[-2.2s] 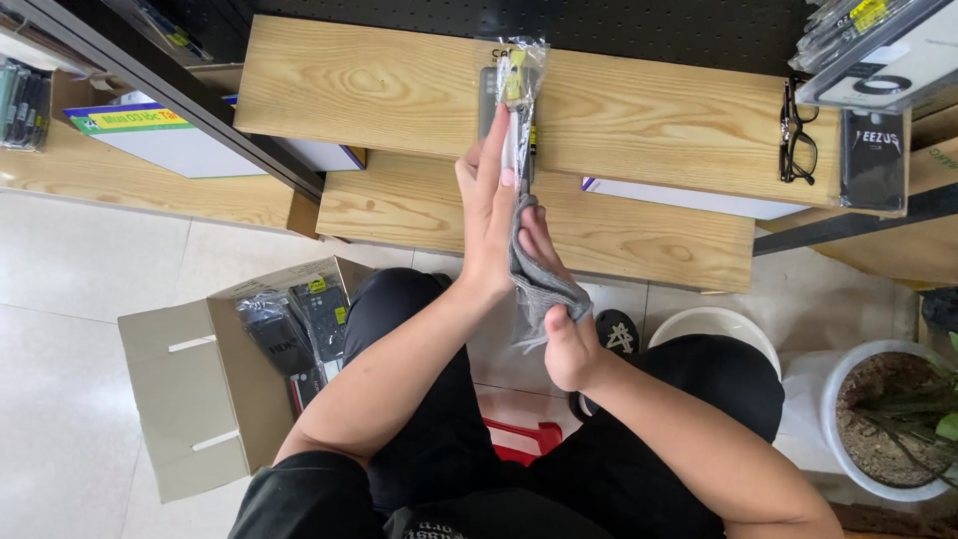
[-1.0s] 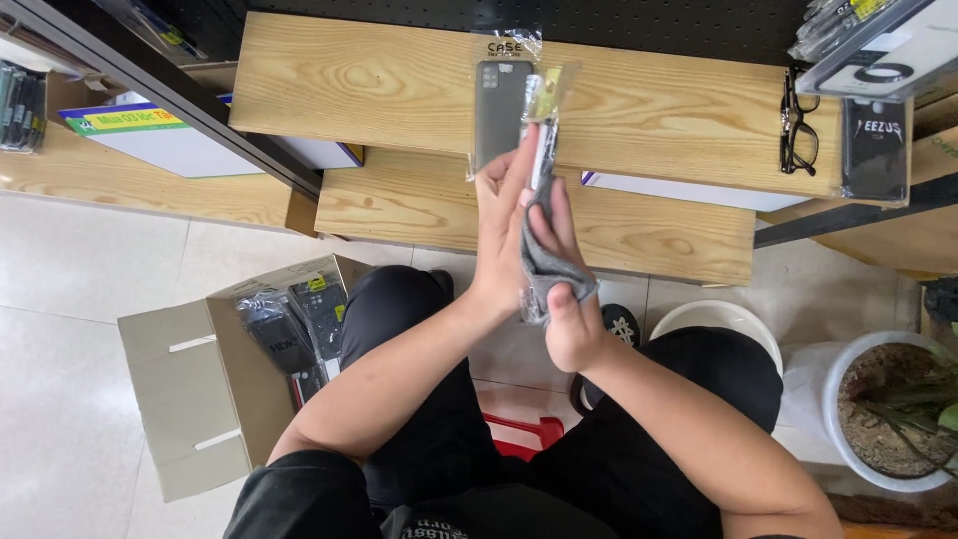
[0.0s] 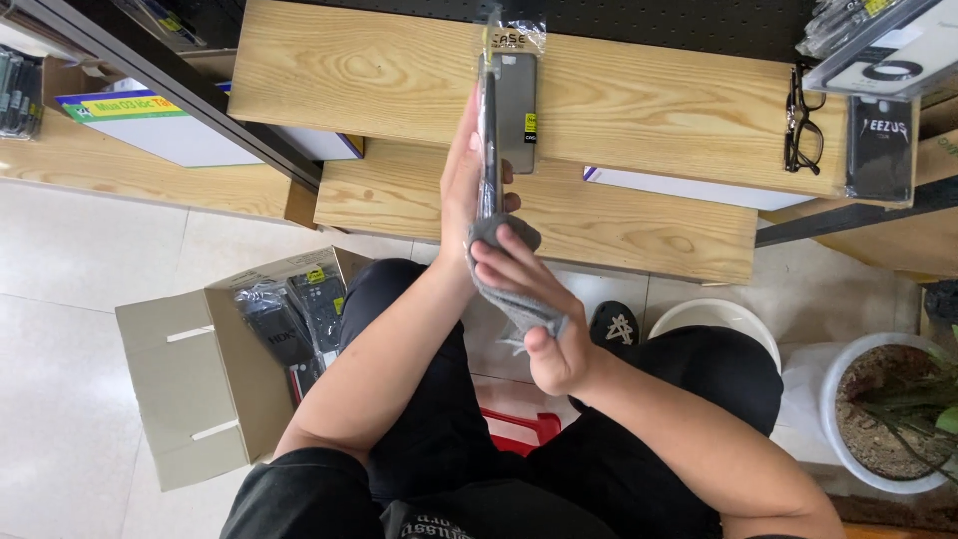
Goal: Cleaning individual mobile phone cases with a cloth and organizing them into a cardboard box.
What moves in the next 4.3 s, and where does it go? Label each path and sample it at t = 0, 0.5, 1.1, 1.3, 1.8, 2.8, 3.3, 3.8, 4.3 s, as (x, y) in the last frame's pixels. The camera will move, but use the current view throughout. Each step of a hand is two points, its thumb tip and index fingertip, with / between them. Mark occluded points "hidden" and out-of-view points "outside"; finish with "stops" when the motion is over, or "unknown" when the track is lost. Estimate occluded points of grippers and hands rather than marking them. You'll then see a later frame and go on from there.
black phone case in clear plastic sleeve: (488, 150) (483, 153) (583, 155) (597, 166) (591, 200) (567, 190) (578, 219) (575, 184) (571, 169)
gray cleaning cloth: (509, 281) (597, 251) (558, 236) (596, 228) (584, 210) (642, 176) (657, 151) (540, 210) (530, 215)
left hand: (474, 135)/(476, 90) (447, 122)/(492, 115) (507, 173)/(546, 152) (569, 226)/(575, 152) (558, 227)/(587, 202) (548, 226)/(575, 142) (548, 265)/(586, 162) (492, 170)/(559, 134) (443, 168)/(546, 130)
right hand: (536, 336)/(478, 269) (629, 252)/(610, 196) (579, 265)/(559, 182) (623, 254)/(592, 169) (588, 241)/(575, 172) (603, 224)/(596, 160) (666, 154)/(649, 131) (496, 290)/(500, 203) (496, 282)/(485, 208)

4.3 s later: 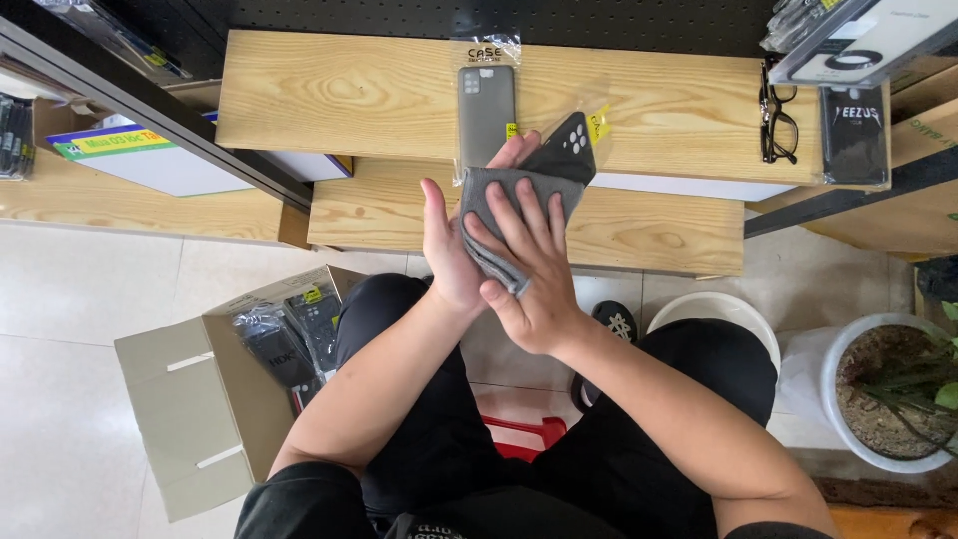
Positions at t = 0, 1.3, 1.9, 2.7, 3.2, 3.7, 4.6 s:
black phone case in clear plastic sleeve: (548, 174) (517, 238) (528, 272) (525, 287) (523, 246) (529, 245) (542, 292)
gray cleaning cloth: (512, 222) (606, 198) (550, 228) (566, 228) (544, 240) (622, 192) (557, 205)
left hand: (423, 182)/(521, 138) (497, 221)/(508, 130) (481, 219)/(547, 153) (559, 248)/(559, 178) (551, 230)/(525, 147) (531, 215)/(526, 153) (540, 261)/(563, 200)
right hand: (482, 289)/(467, 218) (608, 220)/(600, 148) (526, 285)/(516, 213) (567, 278)/(525, 224) (546, 285)/(507, 232) (644, 210)/(605, 150) (566, 268)/(525, 224)

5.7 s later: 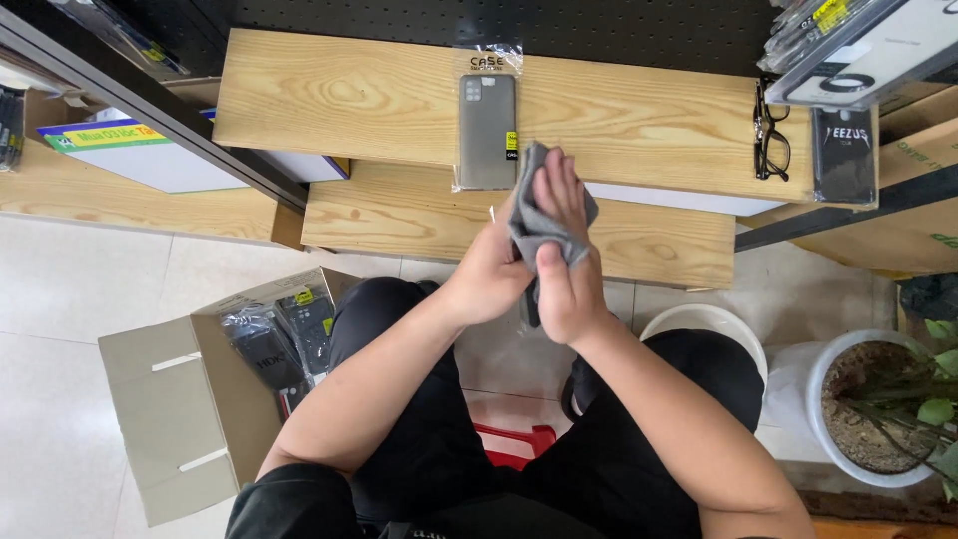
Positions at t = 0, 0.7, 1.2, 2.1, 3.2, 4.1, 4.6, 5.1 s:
black phone case in clear plastic sleeve: (533, 269) (541, 264) (522, 245) (532, 234) (531, 241) (536, 246) (532, 249) (549, 263)
gray cleaning cloth: (545, 213) (573, 194) (519, 257) (535, 231) (615, 239) (629, 230) (532, 250) (576, 198)
left hand: (541, 248)/(555, 162) (536, 271)/(558, 163) (556, 250)/(522, 138) (546, 236)/(547, 151) (539, 223)/(524, 141) (539, 226)/(539, 150) (540, 223)/(536, 162) (518, 177)/(575, 186)
right hand: (547, 241)/(541, 169) (570, 214)/(574, 149) (532, 290)/(491, 239) (524, 284)/(501, 219) (634, 260)/(578, 202) (696, 250)/(653, 176) (564, 292)/(497, 247) (536, 241)/(534, 175)

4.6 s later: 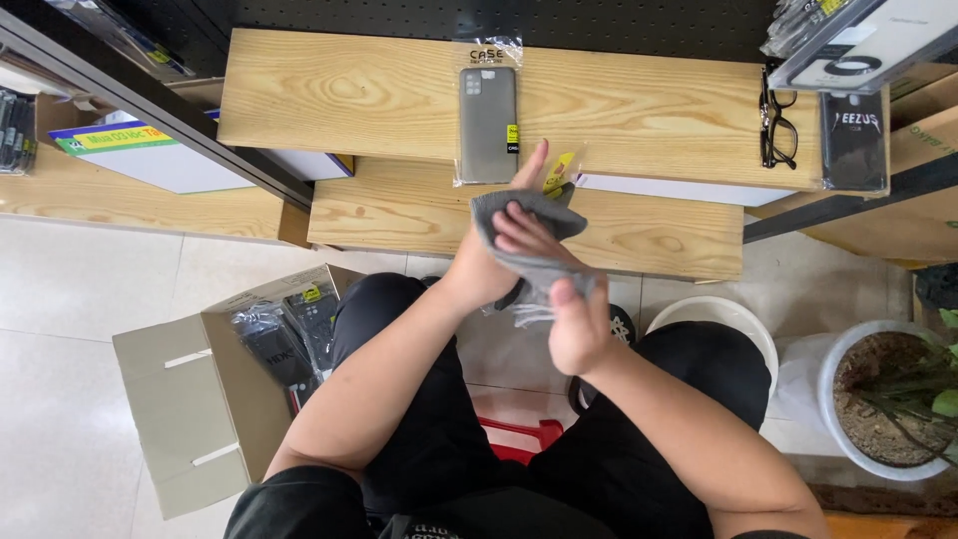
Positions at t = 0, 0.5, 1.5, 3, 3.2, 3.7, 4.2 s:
black phone case in clear plastic sleeve: (533, 243) (549, 256) (494, 138) (558, 232) (560, 262) (506, 186) (552, 202)
gray cleaning cloth: (530, 243) (574, 190) (565, 255) (566, 202) (591, 183) (626, 197) (551, 225)
left hand: (540, 216)/(535, 155) (517, 171)/(574, 178) (449, 144)/(441, 108) (531, 178)/(587, 200) (562, 231)/(594, 216) (483, 161)/(501, 139) (521, 199)/(541, 168)
right hand: (562, 284)/(495, 240) (535, 234)/(532, 167) (593, 191)/(573, 178) (526, 245)/(539, 171) (576, 213)/(589, 138) (618, 239)/(626, 161) (519, 251)/(527, 175)

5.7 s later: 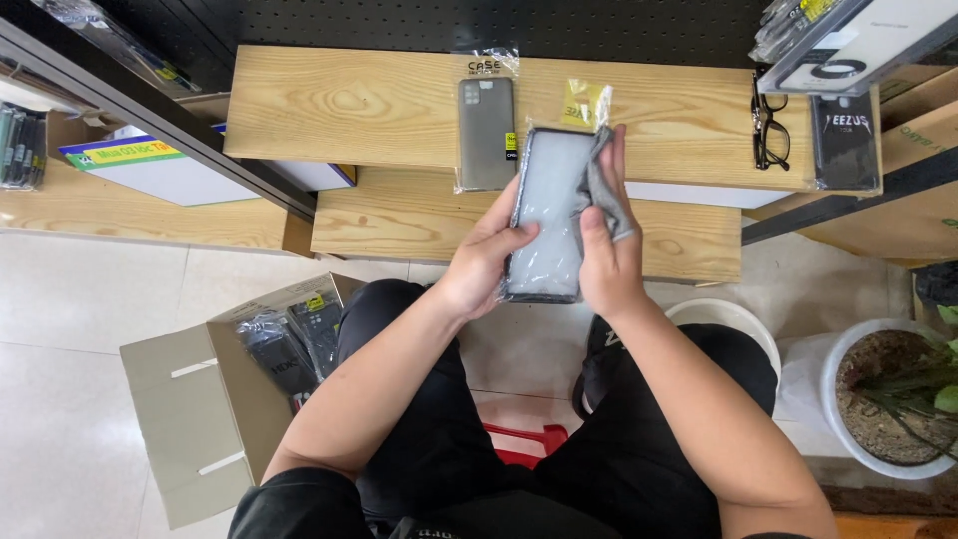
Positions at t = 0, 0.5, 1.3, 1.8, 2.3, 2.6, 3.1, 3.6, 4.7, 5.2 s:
black phone case in clear plastic sleeve: (551, 210) (492, 160) (547, 206) (472, 163) (521, 177) (562, 247) (515, 189) (505, 181) (519, 216) (516, 227)
gray cleaning cloth: (603, 187) (609, 220) (628, 195) (617, 180) (519, 258) (588, 201) (624, 181) (518, 277) (644, 189) (635, 204)
left hand: (536, 222)/(528, 165) (459, 158)/(455, 118) (517, 195)/(526, 159) (443, 153)/(446, 120) (489, 197)/(508, 167) (558, 230)/(574, 191) (497, 185)/(509, 154) (476, 181)/(489, 139) (517, 221)/(515, 178) (516, 225)/(514, 173)
right hand: (593, 204)/(606, 142) (613, 205)/(626, 175) (673, 155)/(642, 126) (618, 182)/(640, 159) (488, 287)/(491, 220) (574, 204)/(588, 140) (634, 173)/(631, 161) (512, 285)/(504, 213) (701, 148)/(676, 155) (670, 160)/(652, 162)

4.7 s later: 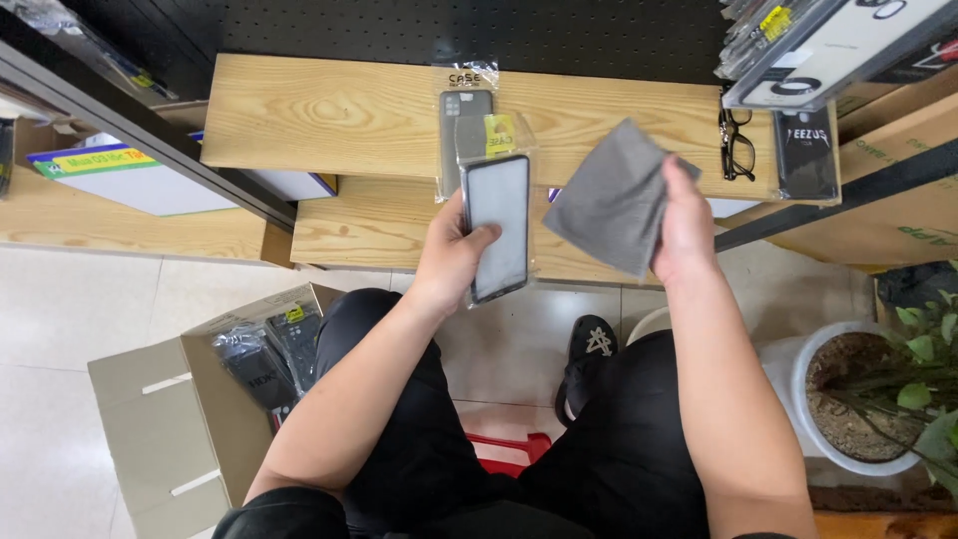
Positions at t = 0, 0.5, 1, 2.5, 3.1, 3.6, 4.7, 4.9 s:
black phone case in clear plastic sleeve: (497, 225) (495, 235) (514, 287) (511, 267) (514, 280) (513, 292) (512, 319) (510, 312)
gray cleaning cloth: (617, 198) (609, 212) (500, 235) (525, 201) (541, 216) (517, 212) (524, 234) (526, 229)
left hand: (496, 230)/(493, 187) (494, 233)/(492, 182) (512, 268)/(529, 226) (518, 280)/(543, 190) (521, 279)/(534, 187) (522, 277)/(546, 219) (525, 297)/(554, 247) (523, 294)/(556, 237)
right hand: (669, 159)/(646, 165) (640, 170)/(624, 171) (510, 281)/(485, 237) (529, 242)/(531, 182) (547, 229)/(546, 187) (512, 262)/(500, 216) (504, 307)/(476, 269) (522, 297)/(490, 270)

